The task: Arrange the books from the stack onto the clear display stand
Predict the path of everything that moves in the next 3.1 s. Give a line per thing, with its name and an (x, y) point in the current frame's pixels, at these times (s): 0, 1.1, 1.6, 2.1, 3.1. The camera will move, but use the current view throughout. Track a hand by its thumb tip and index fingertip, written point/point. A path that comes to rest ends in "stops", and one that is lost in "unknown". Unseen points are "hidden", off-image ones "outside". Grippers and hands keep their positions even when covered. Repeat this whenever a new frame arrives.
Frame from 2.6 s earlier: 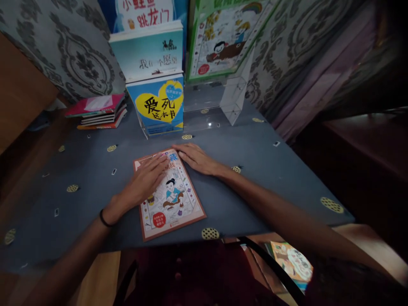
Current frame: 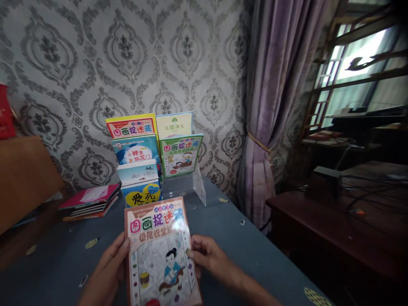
orange-bordered picture book with a girl on the cover: (161, 257) (188, 146) (184, 148) (182, 151) (181, 155)
left hand: (132, 236)/(134, 228) (161, 155)/(164, 153) stops
right hand: (187, 253)/(187, 256) (203, 151)/(200, 146) (197, 150)/(193, 145) (193, 155)/(192, 152) (194, 152)/(194, 150)

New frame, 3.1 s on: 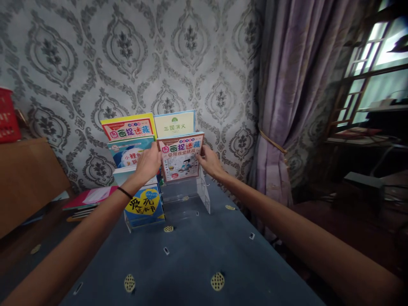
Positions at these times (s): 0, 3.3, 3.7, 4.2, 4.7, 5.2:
right hand: (196, 155)/(196, 153) (195, 151)/(197, 148) (193, 166)/(192, 168) stops

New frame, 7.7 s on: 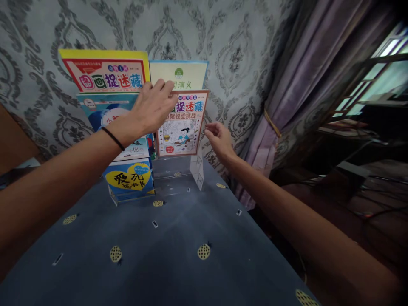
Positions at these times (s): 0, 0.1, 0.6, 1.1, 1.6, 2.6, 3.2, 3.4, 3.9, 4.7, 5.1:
orange-bordered picture book with a girl on the cover: (180, 126) (180, 125) (181, 127) (181, 127) (181, 128) (172, 132) stops
pink picture book with a tiger and fox on the cover: (60, 165) (60, 165) (60, 165) (60, 165) (60, 165) (60, 165) (19, 184) (3, 210) (20, 284) (76, 264) (65, 271)
left hand: (178, 116)/(187, 102) (179, 116)/(187, 103) (175, 106)/(181, 102) (170, 108)/(179, 98) (167, 111)/(177, 104) (90, 174)/(83, 167) (81, 180)/(81, 181) (76, 204)/(75, 204) (97, 273)/(91, 266) (51, 257)/(62, 244) outside
right hand: (204, 132)/(205, 127) (206, 136)/(205, 132) (201, 149)/(198, 144) (193, 148)/(190, 139) (189, 157)/(187, 148) (74, 269)/(77, 270) (79, 260)/(84, 255) (77, 262)/(82, 251) (87, 252)/(83, 249) (53, 266)/(59, 245) (24, 293)/(32, 276)

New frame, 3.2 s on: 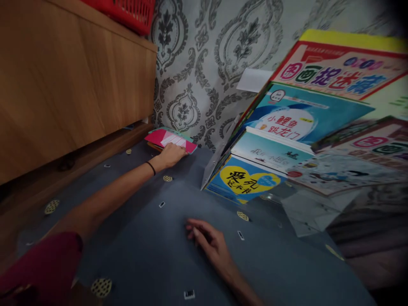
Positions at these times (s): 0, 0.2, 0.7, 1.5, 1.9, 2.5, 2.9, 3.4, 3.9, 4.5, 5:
pink picture book with a tiger and fox on the cover: (171, 141) (165, 155) (168, 213) (178, 222) (172, 224) (172, 224) (172, 224) (172, 224) (176, 225) stops
left hand: (186, 155)/(181, 154) (180, 173)/(174, 171) (192, 245)/(183, 233) (159, 203)/(162, 197) (150, 263)/(152, 240) (145, 263)/(151, 248) (145, 253)/(150, 242) (144, 251)/(151, 235) (149, 221)/(147, 218) (160, 196)/(156, 195) (161, 197)/(160, 193)
right hand: (192, 229)/(184, 222) (191, 229)/(185, 218) (207, 230)/(199, 223) (160, 212)/(160, 196) (156, 224)/(151, 210) (133, 239)/(121, 233) (138, 226)/(127, 222) (148, 205)/(144, 195) (154, 201)/(149, 191) (178, 215)/(174, 200) (204, 221)/(199, 209)

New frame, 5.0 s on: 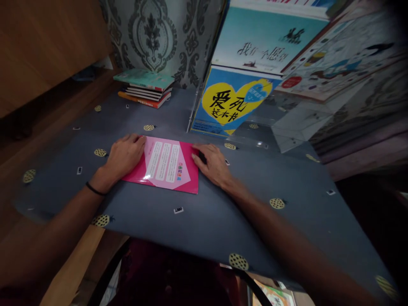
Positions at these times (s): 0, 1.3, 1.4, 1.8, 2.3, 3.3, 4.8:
pink picture book with a tiger and fox on the cover: (162, 163) (162, 161) (162, 161) (162, 161) (162, 161) (162, 161) (175, 177)
left hand: (143, 144)/(143, 142) (193, 153)/(198, 147) (193, 153)/(198, 147) (194, 166)/(198, 161) (194, 192)/(200, 186) (148, 185)/(177, 174) (132, 166)/(134, 161)
right hand: (191, 155)/(186, 147) (206, 150)/(195, 143) (206, 150)/(195, 143) (205, 150)/(195, 145) (204, 151)/(195, 146) (205, 152)/(193, 147) (190, 167)/(187, 157)

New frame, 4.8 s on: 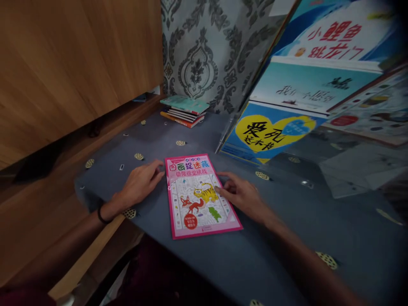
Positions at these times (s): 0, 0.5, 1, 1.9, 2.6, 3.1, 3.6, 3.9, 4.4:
left hand: (164, 173)/(165, 168) (170, 179)/(173, 171) (171, 180)/(171, 172) (171, 176)/(171, 170) (213, 175)/(215, 170) (225, 213)/(229, 205) (214, 223)/(236, 232) (220, 224)/(239, 232) (217, 205)/(226, 210)
right hand: (215, 187)/(213, 177) (158, 175)/(157, 161) (161, 170)/(161, 159) (204, 162)/(200, 154) (216, 157)/(210, 147) (213, 159)/(209, 150) (210, 161)/(207, 154) (212, 163)/(208, 154) (193, 249)/(170, 242)

